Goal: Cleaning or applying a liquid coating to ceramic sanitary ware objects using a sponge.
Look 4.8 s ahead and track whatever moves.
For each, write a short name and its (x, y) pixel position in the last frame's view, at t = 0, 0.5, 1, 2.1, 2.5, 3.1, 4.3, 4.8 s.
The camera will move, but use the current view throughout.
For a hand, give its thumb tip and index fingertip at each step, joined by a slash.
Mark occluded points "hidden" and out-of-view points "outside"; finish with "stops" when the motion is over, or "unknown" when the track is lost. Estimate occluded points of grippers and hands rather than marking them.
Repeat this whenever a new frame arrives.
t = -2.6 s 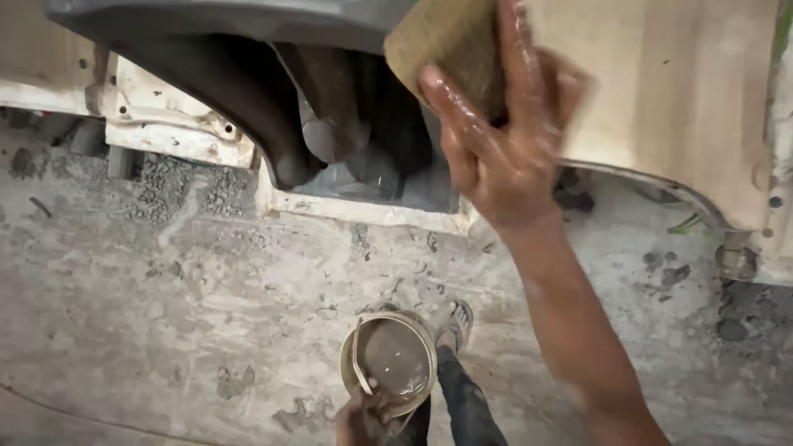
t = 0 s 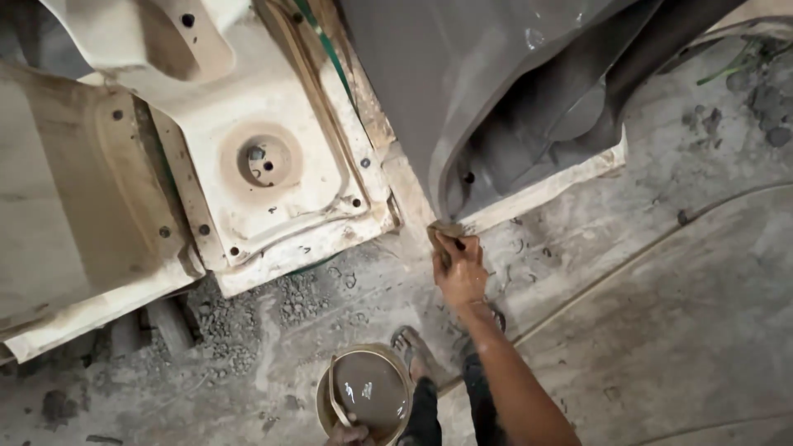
yellow-brown sponge: (445, 240) (491, 135) (430, 244) (363, 383) (334, 443) (314, 390) (716, 290) outside
small cream bucket with handle: (364, 395) (368, 402) (372, 411) outside outside outside outside outside
right hand: (437, 255)/(439, 235) (458, 163)/(476, 140) (424, 260)/(424, 242) outside outside (395, 399)/outside (731, 314)/(708, 351) outside/(370, 443)

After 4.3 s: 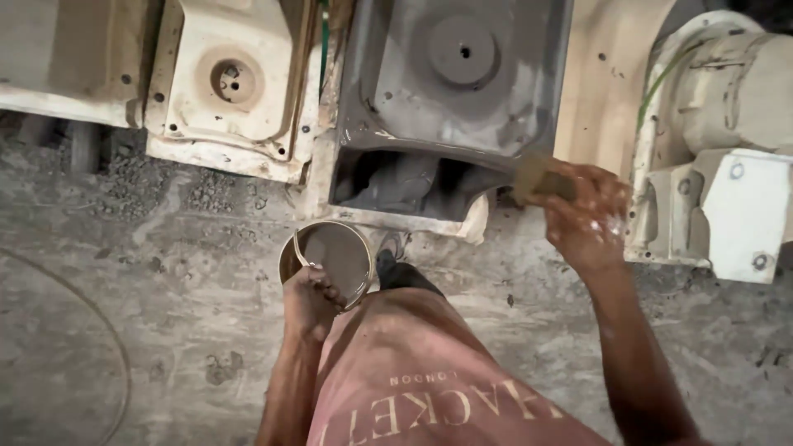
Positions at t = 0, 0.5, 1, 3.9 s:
yellow-brown sponge: (540, 181) (304, 254) (272, 260) (452, 20)
small cream bucket with handle: (327, 265) (287, 271) (205, 270) hidden
left hand: (318, 271)/(316, 274) (301, 282)/(297, 281) (213, 265)/(223, 269) unknown
right hand: (539, 198)/(526, 199) (324, 267)/(316, 239) (251, 262)/(241, 256) (446, 34)/(452, 11)

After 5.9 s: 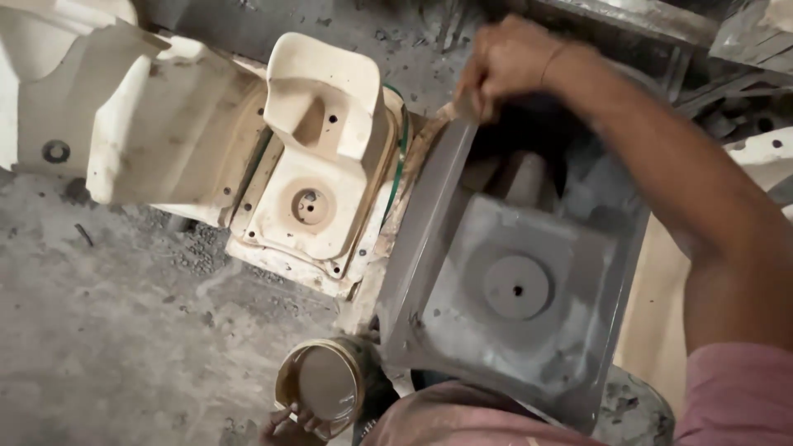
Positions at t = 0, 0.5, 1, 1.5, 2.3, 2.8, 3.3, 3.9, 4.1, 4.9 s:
yellow-brown sponge: (466, 104) (521, 53) (572, 116) (453, 247) (383, 249) (388, 238) (523, 138) (530, 139) (517, 163) (544, 184)
small cream bucket with handle: hidden hidden (283, 273) (303, 231) (377, 264) (352, 262) (351, 260) (369, 247) (382, 254) (385, 265)
right hand: (487, 110)/(478, 108) (542, 38)/(530, 44) (588, 124)/(586, 110) (440, 250)/(475, 222) (341, 272)/(353, 249) (373, 247)/(396, 225) (531, 138)/(549, 142) (526, 159)/(531, 143) (516, 179)/(516, 167) (546, 206)/(546, 195)

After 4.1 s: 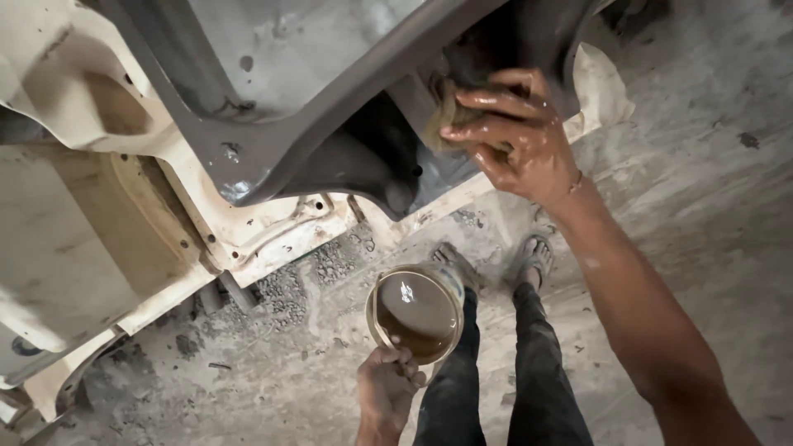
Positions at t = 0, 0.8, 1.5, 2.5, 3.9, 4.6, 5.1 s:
yellow-brown sponge: (451, 120) (510, 104) (490, 137) (591, 182) (507, 152) (513, 153) (470, 154)
small cream bucket with handle: (415, 313) (429, 317) (437, 307) (421, 306) (434, 301) (416, 300) (420, 299)
left hand: (395, 352)/(396, 343) (413, 352)/(413, 341) (415, 348)/(417, 342) (409, 342)/(409, 333) (411, 347)/(413, 341) (403, 339)/(404, 330) (408, 340)/(408, 330)
right hand: (469, 137)/(453, 129) (537, 126)/(525, 115) (493, 147)/(486, 142) (617, 195)/(596, 145) (502, 159)/(501, 136) (511, 164)/(508, 141) (479, 174)/(471, 153)

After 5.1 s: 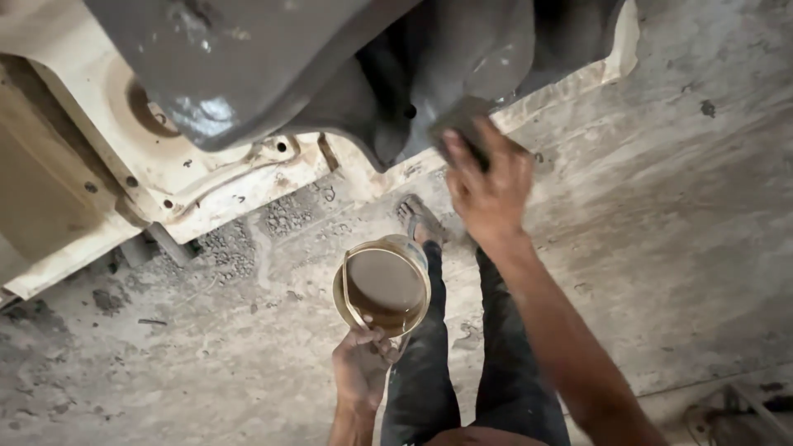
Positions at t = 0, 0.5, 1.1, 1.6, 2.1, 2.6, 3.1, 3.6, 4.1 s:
yellow-brown sponge: (460, 130) (460, 96) (530, 235) (445, 127) (449, 159) (431, 124) (418, 258) (413, 272) (408, 284)
small cream bucket with handle: (382, 287) (382, 292) (396, 293) (388, 317) (389, 326) (363, 313) (368, 299) (386, 295) (389, 287)
left hand: (367, 333)/(367, 321) (376, 337)/(375, 324) (389, 336)/(388, 329) (393, 353)/(393, 345) (386, 365)/(387, 352) (361, 349)/(359, 338) (377, 331)/(379, 321) (395, 327)/(394, 316) (388, 323)/(387, 312)
right hand: (466, 154)/(464, 129) (476, 139)/(458, 117) (572, 187)/(510, 184) (413, 127)/(410, 106) (438, 171)/(432, 153) (433, 151)/(421, 135) (414, 270)/(426, 221) (400, 304)/(388, 291) (402, 303)/(389, 286)

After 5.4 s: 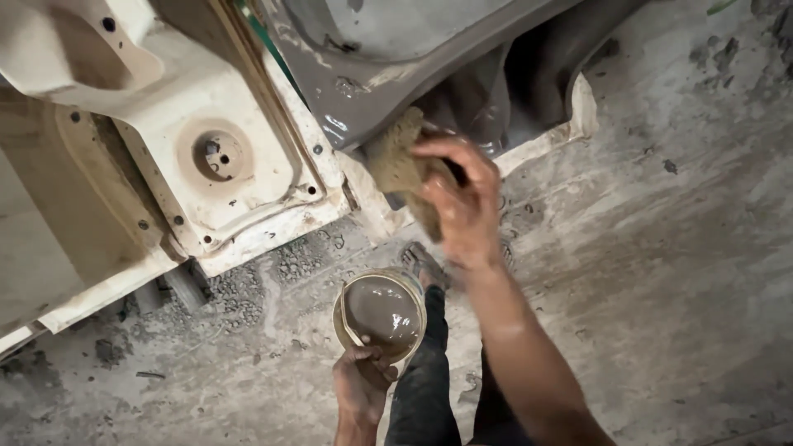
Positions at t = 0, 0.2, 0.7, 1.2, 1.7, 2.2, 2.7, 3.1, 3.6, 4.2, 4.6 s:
yellow-brown sponge: (404, 164) (526, 128) (523, 75) (475, 117) (442, 135) (431, 130) (432, 137) (415, 212) hidden hidden hidden
small cream bucket with handle: (379, 317) (374, 318) (375, 316) (375, 308) (376, 312) (376, 311) (378, 325) (378, 342) (326, 398) (416, 444) outside
left hand: (367, 348)/(367, 337) (366, 348)/(365, 339) (365, 346)/(363, 338) (367, 340)/(365, 331) (368, 343)/(365, 333) (369, 347)/(366, 337) (359, 360)/(359, 351) (362, 374)/(364, 365) (324, 427)/(323, 409) outside/(411, 444) outside
right hand: (425, 187)/(431, 154) (490, 153)/(526, 120) (479, 93)/(497, 64) (458, 126)/(469, 97) (428, 155)/(434, 128) (423, 145)/(429, 117) (423, 141)/(433, 116) (406, 207)/(411, 189) (367, 384)/(318, 363) (400, 386)/(399, 377) outside

